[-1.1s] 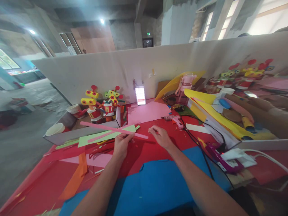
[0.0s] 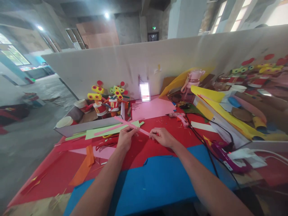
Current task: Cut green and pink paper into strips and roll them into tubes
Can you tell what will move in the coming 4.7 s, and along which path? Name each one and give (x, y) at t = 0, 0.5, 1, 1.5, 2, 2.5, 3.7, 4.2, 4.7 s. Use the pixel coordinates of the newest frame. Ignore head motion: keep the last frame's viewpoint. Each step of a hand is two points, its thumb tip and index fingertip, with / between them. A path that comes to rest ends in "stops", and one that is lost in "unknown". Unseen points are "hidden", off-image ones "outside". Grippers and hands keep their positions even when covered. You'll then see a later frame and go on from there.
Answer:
long pink paper strip: (133, 126) (137, 127) (169, 117) (168, 122) (161, 122) (155, 122) (145, 159) (142, 160) (141, 160)
left hand: (139, 128)/(137, 131) (126, 124)/(124, 126) (145, 131)/(142, 132) (140, 132)/(137, 133) (135, 131)/(131, 133) (129, 131)/(126, 132) (154, 136)/(154, 145) (152, 138)/(153, 149) (153, 138)/(154, 149)
right hand: (150, 134)/(151, 140) (155, 131)/(155, 136) (145, 131)/(148, 139) (154, 124)/(159, 137) (168, 116)/(168, 129) (178, 113)/(175, 123) (149, 129)/(148, 134) (156, 124)/(151, 124) (157, 123)/(152, 124)

